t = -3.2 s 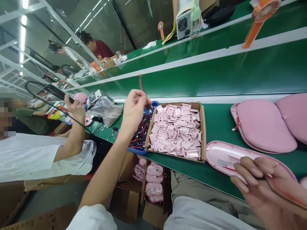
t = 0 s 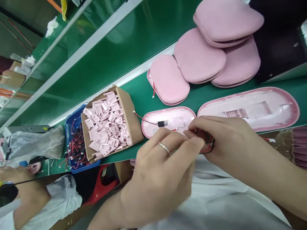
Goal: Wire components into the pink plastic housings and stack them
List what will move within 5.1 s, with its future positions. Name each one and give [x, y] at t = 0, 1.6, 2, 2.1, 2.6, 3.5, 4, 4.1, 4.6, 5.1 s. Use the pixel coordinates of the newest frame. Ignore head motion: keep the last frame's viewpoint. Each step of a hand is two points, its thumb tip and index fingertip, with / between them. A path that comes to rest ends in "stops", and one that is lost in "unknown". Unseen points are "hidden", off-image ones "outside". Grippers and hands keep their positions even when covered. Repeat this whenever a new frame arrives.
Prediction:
pink oval plastic housing: [172, 123] [172, 123] [172, 123] [172, 123] [172, 123] [172, 123] [158, 134] [154, 136] [136, 142] [163, 129]
pink oval plastic housing: [248, 112] [241, 115] [245, 114] [248, 115] [254, 111] [227, 114] stops
black component with red and black wires: [204, 136] hidden [239, 112] [239, 111] [239, 109] [230, 116] stops
left hand: [189, 150]/[204, 142] [197, 122]/[198, 128] [217, 123]/[229, 109] [227, 119]/[245, 107] [226, 111]/[238, 114] [121, 126]/[128, 120] [117, 129]/[116, 120] [114, 128]/[115, 121] [125, 173]/[130, 173] [157, 147]/[161, 139]

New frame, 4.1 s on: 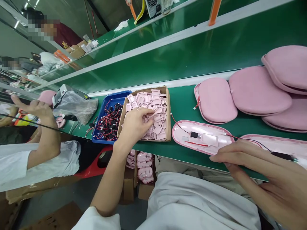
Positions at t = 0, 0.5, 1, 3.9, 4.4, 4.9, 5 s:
pink oval plastic housing: [203, 138] [191, 136] [197, 138] [202, 134] stops
pink oval plastic housing: [283, 149] [283, 149] [283, 149] [291, 152] [298, 153] [292, 154] [292, 153]
small pink plastic cover clip: hidden [191, 147] hidden [198, 132] stops
left hand: [151, 118]/[154, 113] [179, 156]/[182, 158] [186, 151]/[193, 145] [262, 160]/[259, 157] [280, 169]/[280, 139] [282, 170]/[267, 149] [284, 170]/[267, 149]
right hand: [224, 163]/[212, 155] [179, 152]/[184, 144] unknown

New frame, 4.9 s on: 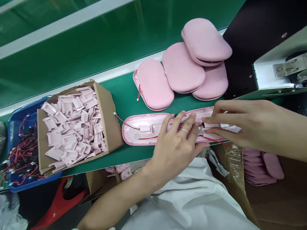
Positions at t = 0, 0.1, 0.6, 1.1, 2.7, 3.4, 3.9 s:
pink oval plastic housing: [149, 129] [149, 129] [149, 129] [149, 129] [58, 110] [70, 122] [68, 125]
pink oval plastic housing: [210, 125] [209, 125] [207, 125] [208, 125] [62, 90] [70, 96] [60, 102]
pink oval plastic housing: [154, 84] [154, 84] [154, 84] [154, 84] [154, 84] [147, 106] [158, 127]
pink oval plastic housing: [136, 80] [136, 80] [136, 80] [136, 80] [136, 80] [144, 113] [153, 142]
left hand: [207, 141]/[197, 125] [208, 141]/[197, 125] [206, 141]/[197, 125] [200, 144]/[200, 125] [44, 135]/[40, 93] [68, 131]/[38, 94] [147, 161]/[153, 150]

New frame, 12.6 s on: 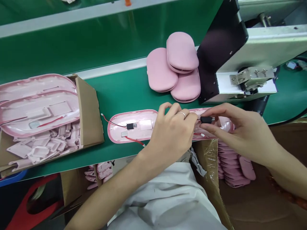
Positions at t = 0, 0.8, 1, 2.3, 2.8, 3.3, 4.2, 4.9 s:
pink oval plastic housing: [209, 124] [204, 123] [203, 122] [223, 122] [165, 128] stops
pink oval plastic housing: [135, 126] [135, 126] [135, 126] [135, 126] [135, 126] [119, 137] [45, 150] [45, 150]
small pink plastic cover clip: hidden hidden hidden hidden hidden hidden [37, 144] [132, 125]
left hand: [191, 120]/[192, 122] [185, 123]/[188, 126] [185, 123]/[187, 126] [209, 118]/[207, 125] [109, 141]/[126, 133] [59, 153]/[60, 147] [23, 161]/[41, 159] [113, 169]/[109, 177]

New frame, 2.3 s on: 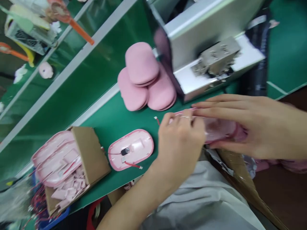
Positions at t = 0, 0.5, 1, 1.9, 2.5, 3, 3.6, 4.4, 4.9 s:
pink oval plastic housing: [204, 127] [128, 166] stops
pink oval plastic housing: [131, 149] [131, 149] [116, 169] [59, 204] [59, 204] [92, 178] [113, 164] [129, 151] [129, 151]
small pink plastic cover clip: hidden hidden hidden [59, 196] [123, 154] [115, 162] [125, 155] stops
small pink plastic cover clip: hidden hidden hidden hidden [110, 211] [124, 181] [126, 179] [106, 185] [150, 168]
left hand: [190, 124]/[194, 129] [92, 188]/[104, 176] [84, 190]/[83, 185] [63, 204]/[74, 198] [112, 205]/[112, 212] [120, 176]/[124, 169] [121, 174]/[127, 170] [101, 182]/[110, 167] [146, 171]/[145, 154]

